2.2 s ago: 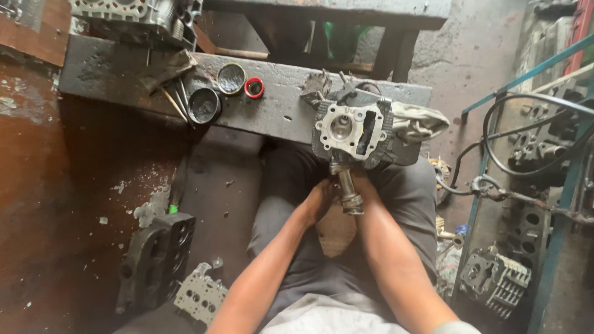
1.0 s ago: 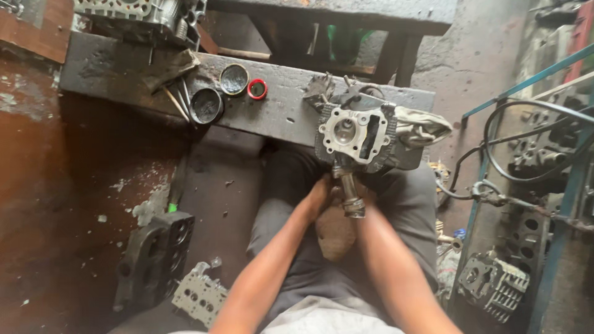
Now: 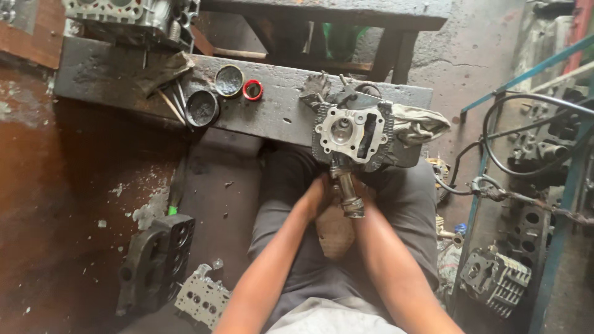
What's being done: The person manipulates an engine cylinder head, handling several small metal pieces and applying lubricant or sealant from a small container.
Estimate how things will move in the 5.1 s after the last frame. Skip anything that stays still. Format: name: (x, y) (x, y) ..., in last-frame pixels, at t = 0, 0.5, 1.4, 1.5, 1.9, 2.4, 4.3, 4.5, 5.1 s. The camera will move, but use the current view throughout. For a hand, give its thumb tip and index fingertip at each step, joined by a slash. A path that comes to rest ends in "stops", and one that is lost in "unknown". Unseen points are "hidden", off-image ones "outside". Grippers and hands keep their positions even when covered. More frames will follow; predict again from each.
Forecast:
left hand: (330, 173)/(344, 175) (324, 166)/(337, 169) (324, 164)/(338, 169) (325, 160)/(338, 166) (342, 163)/(355, 170) (337, 163)/(349, 169) (335, 177)/(347, 176) (337, 198)/(333, 187) (330, 164)/(341, 171)

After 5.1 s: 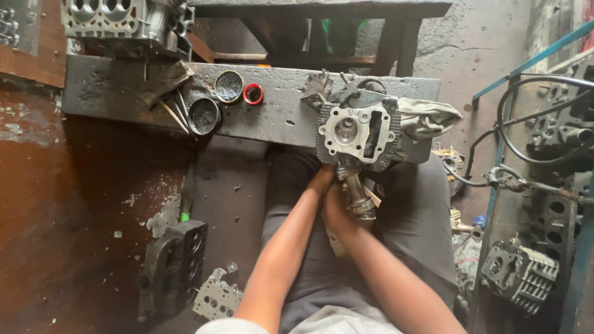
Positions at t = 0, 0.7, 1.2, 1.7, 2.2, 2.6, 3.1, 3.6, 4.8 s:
small round metal engine valve: (345, 134) (350, 127) (349, 126) (346, 126) (343, 128) (340, 127) (352, 123) (350, 122) (347, 126)
left hand: (334, 159)/(346, 165) (348, 184)/(358, 178) (357, 174)/(315, 138) (364, 178)/(335, 139) (361, 175)/(338, 147) (362, 178)/(327, 142) (267, 122)/(236, 94) (249, 128)/(225, 89) (353, 182)/(338, 151)

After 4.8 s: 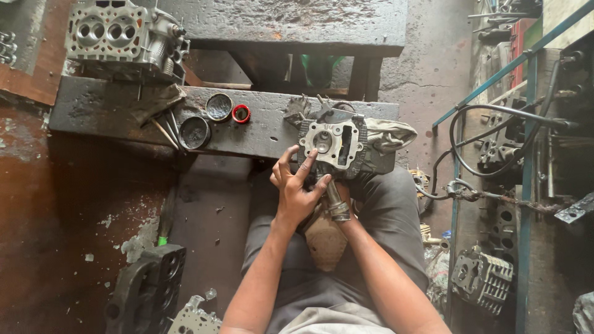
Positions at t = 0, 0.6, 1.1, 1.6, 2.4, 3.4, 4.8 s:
small round metal engine valve: (322, 145) (321, 145) (323, 144) (320, 137) (329, 136) (336, 141) (327, 147)
left hand: (330, 180)/(316, 153) (330, 183)/(314, 154) (352, 177)/(318, 130) (392, 142)/(392, 131) (314, 179)/(313, 174) (322, 180)/(321, 171) (317, 191)/(316, 179)
right hand: (317, 190)/(317, 186) (322, 186)/(321, 186) (320, 190)/(320, 187) (325, 192)/(324, 187) (325, 183)/(327, 176) (331, 189)/(333, 180) (334, 173)/(338, 172)

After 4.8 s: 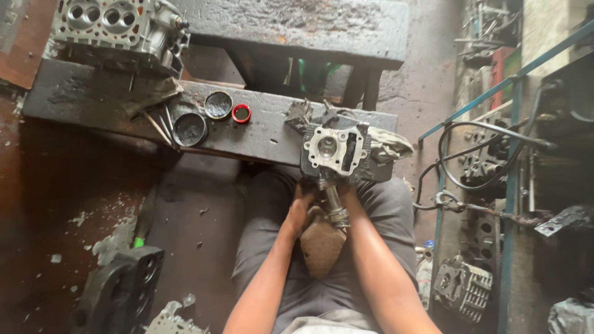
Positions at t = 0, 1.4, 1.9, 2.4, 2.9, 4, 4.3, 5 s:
small round metal engine valve: (327, 149) (314, 152) (314, 150) (315, 157) (317, 154) (313, 160) (320, 153) (315, 160)
left hand: (316, 194)/(315, 182) (300, 179)/(311, 182) (303, 174)/(312, 177) (305, 188)/(309, 191) (309, 194)/(318, 197) (304, 179)/(312, 182) (314, 194)/(320, 194) (306, 185)/(318, 189)
right hand: (331, 176)/(334, 175) (295, 197)/(299, 193) (289, 206)/(293, 201) (300, 193)/(303, 189) (311, 177)/(313, 174) (292, 208)/(296, 201) (319, 175)/(321, 171) (310, 194)/(313, 189)

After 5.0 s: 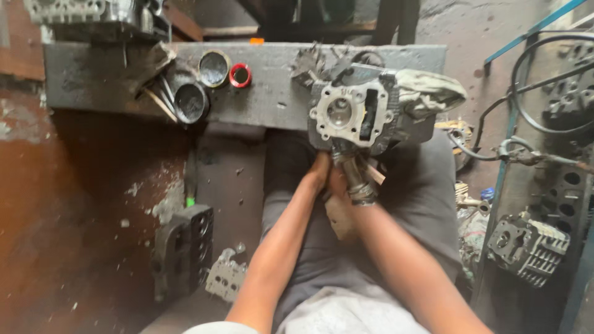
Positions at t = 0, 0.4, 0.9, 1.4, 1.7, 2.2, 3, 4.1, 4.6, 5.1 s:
small round metal engine valve: (339, 115) (335, 112) (332, 111) (338, 110) (332, 107) (336, 107) (351, 97) (347, 86) (340, 93) (337, 100)
left hand: (331, 145)/(345, 148) (330, 142)/(341, 141) (327, 146)/(338, 149) (336, 156)/(342, 153) (325, 138)/(332, 139) (327, 135)/(336, 136) (342, 166)/(349, 158) (231, 97)/(206, 62) (331, 145)/(298, 105) (341, 150)/(326, 118)
right hand: (334, 157)/(338, 150) (319, 169)/(323, 160) (326, 153)/(330, 145) (337, 144)/(340, 137) (313, 169)/(316, 159) (318, 166)/(320, 155) (350, 119)/(351, 111) (343, 150)/(344, 138) (340, 151)/(338, 144) (334, 146)/(334, 143)

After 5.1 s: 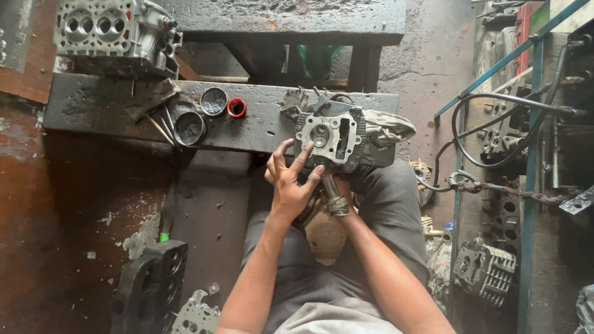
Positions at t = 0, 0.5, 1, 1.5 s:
left hand: (324, 172)/(312, 146) (323, 171)/(310, 145) (325, 173)/(313, 140) (333, 164)/(306, 142)

